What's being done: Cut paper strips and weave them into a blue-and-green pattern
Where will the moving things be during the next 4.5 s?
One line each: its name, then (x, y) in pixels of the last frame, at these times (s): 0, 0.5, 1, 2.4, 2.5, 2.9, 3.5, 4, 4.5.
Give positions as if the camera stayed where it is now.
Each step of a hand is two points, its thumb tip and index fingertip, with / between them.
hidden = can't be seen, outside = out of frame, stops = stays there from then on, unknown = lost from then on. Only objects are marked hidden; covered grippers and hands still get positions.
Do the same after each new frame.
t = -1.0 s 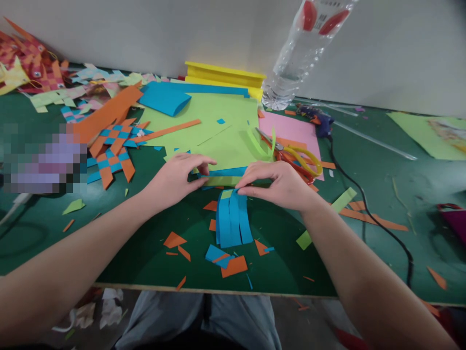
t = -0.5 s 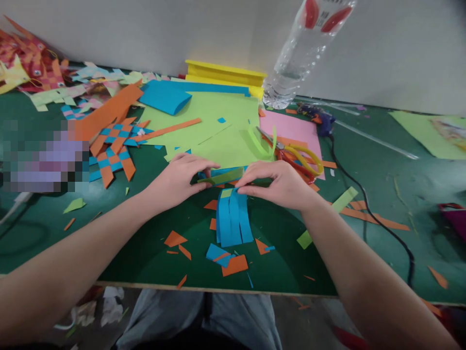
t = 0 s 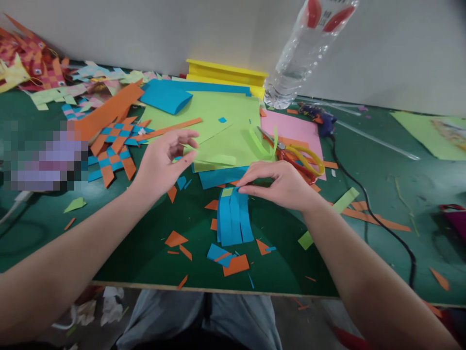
blue-and-green paper weave: (234, 214) (234, 214) (234, 213) (234, 212) (234, 211) (234, 203) stops
light green paper strip: (204, 158) (191, 142) (184, 136) (203, 172) (204, 174) (211, 186) stops
left hand: (198, 154)/(199, 138) (186, 135)/(175, 124) (169, 124)/(166, 127) (200, 143)/(201, 150) (203, 151)/(206, 157) (213, 171)/(217, 177) (213, 170)/(220, 175) (214, 166)/(220, 166) (215, 165)/(219, 164)
right hand: (238, 193)/(236, 190) (238, 192)/(236, 190) (238, 190)/(236, 188) (239, 190)/(237, 188) (239, 189)/(237, 187) (238, 183)/(237, 182) (234, 183)/(232, 183) (231, 190)/(230, 177) (219, 230)/(222, 202)

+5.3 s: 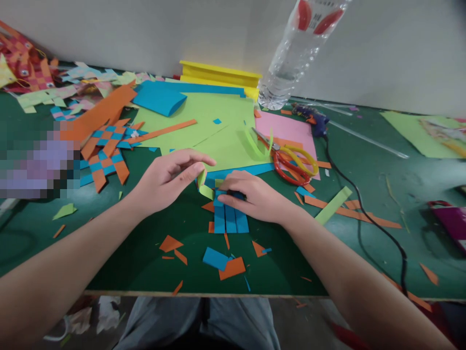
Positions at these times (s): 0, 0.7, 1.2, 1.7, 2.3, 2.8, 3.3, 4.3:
light green paper strip: (203, 186) (213, 182) (214, 189) (219, 191) (210, 193) (241, 203) stops
left hand: (207, 163)/(213, 167) (211, 192)/(205, 196) (217, 206)/(216, 203) (216, 203)/(207, 205) (216, 206)/(210, 205) (216, 209)/(213, 207) (217, 203)/(216, 204) (218, 205)/(216, 208)
right hand: (216, 199)/(218, 200) (221, 185)/(234, 199) (222, 181)/(234, 196) (224, 177)/(231, 195) (224, 176)/(232, 194) (224, 176)/(226, 197) (224, 179)/(223, 202) (251, 197)/(246, 196)

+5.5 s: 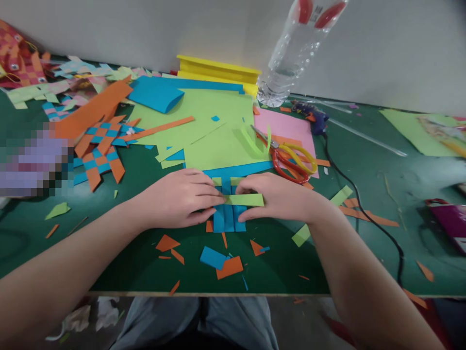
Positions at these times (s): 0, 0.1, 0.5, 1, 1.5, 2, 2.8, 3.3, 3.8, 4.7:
left hand: (216, 210)/(224, 203) (217, 209)/(227, 201) (222, 217)/(226, 204) (222, 218)/(229, 206) (218, 204)/(227, 195) (215, 206)/(223, 178) (216, 206)/(223, 182) (216, 202)/(228, 180) (217, 201)/(227, 184) (214, 199)/(221, 190)
right hand: (234, 224)/(238, 202) (234, 219)/(237, 202) (240, 204)/(241, 203) (239, 183)/(244, 191) (243, 186)/(240, 184) (243, 214)/(229, 179) (239, 207)/(230, 182) (240, 204)/(231, 183) (241, 202)/(232, 183) (241, 199)/(233, 184)

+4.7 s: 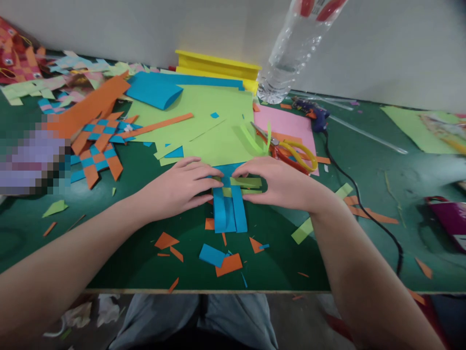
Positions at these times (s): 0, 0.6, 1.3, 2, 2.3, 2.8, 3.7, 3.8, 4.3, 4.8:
left hand: (214, 196)/(220, 188) (214, 196)/(223, 187) (214, 196)/(222, 187) (217, 199)/(224, 184) (215, 196)/(225, 184) (211, 191)/(222, 184) (211, 187)/(216, 179) (212, 188)/(216, 177) (214, 188)/(216, 173) (215, 189)/(215, 173)
right hand: (241, 196)/(233, 181) (238, 200)/(230, 182) (240, 193)/(232, 181) (240, 192)/(231, 182) (240, 192)/(232, 183) (239, 189)/(231, 177) (238, 192)/(237, 180) (237, 193)/(237, 180) (235, 194)/(229, 172) (236, 197)/(222, 180)

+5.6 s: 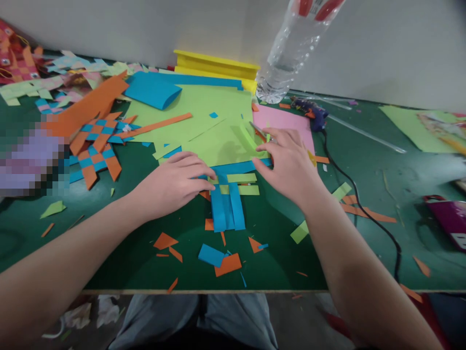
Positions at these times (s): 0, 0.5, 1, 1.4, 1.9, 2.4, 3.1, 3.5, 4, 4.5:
light green paper strip: (257, 148) (257, 148) (236, 134) (224, 148) (205, 157) (204, 158) (190, 150) (188, 145) stops
left hand: (208, 184)/(210, 191) (205, 186)/(210, 192) (206, 186)/(212, 190) (207, 180)/(211, 180) (206, 159)/(200, 161) (209, 162)/(201, 161) (196, 150)/(194, 153) stops
right hand: (255, 159)/(252, 155) (254, 160)/(253, 154) (243, 161)/(234, 140) (229, 178)/(215, 156) (225, 186)/(208, 162) (222, 194)/(205, 169) (228, 180)/(220, 176) (231, 188)/(219, 168) (228, 191)/(219, 177) (230, 191)/(223, 181)

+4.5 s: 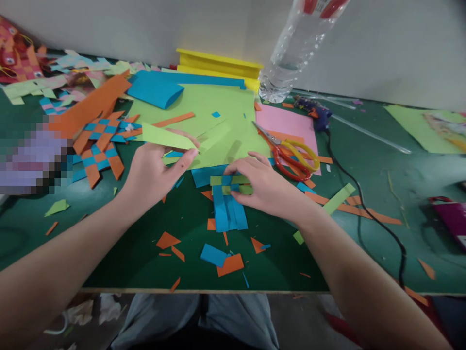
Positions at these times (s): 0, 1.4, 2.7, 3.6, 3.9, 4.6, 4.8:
blue-and-green paper weave: (229, 202) (228, 200) (230, 193) (228, 198) stops
light green paper strip: (226, 191) (230, 186) (230, 181) hidden hidden hidden hidden
light green paper strip: (192, 145) (202, 162) (202, 188) (197, 186) (213, 180) (230, 191) (231, 190)
left hand: (198, 149)/(198, 155) (200, 160)/(203, 164) (216, 190)/(209, 191) (215, 191)/(209, 192) (220, 199)/(212, 192) (219, 199)/(209, 197) (219, 200)/(208, 198)
right hand: (232, 191)/(225, 181) (237, 184)/(222, 169) (238, 177)/(226, 156) (215, 220)/(208, 175) (218, 221)/(208, 170) (225, 221)/(231, 199) (227, 221)/(226, 197)

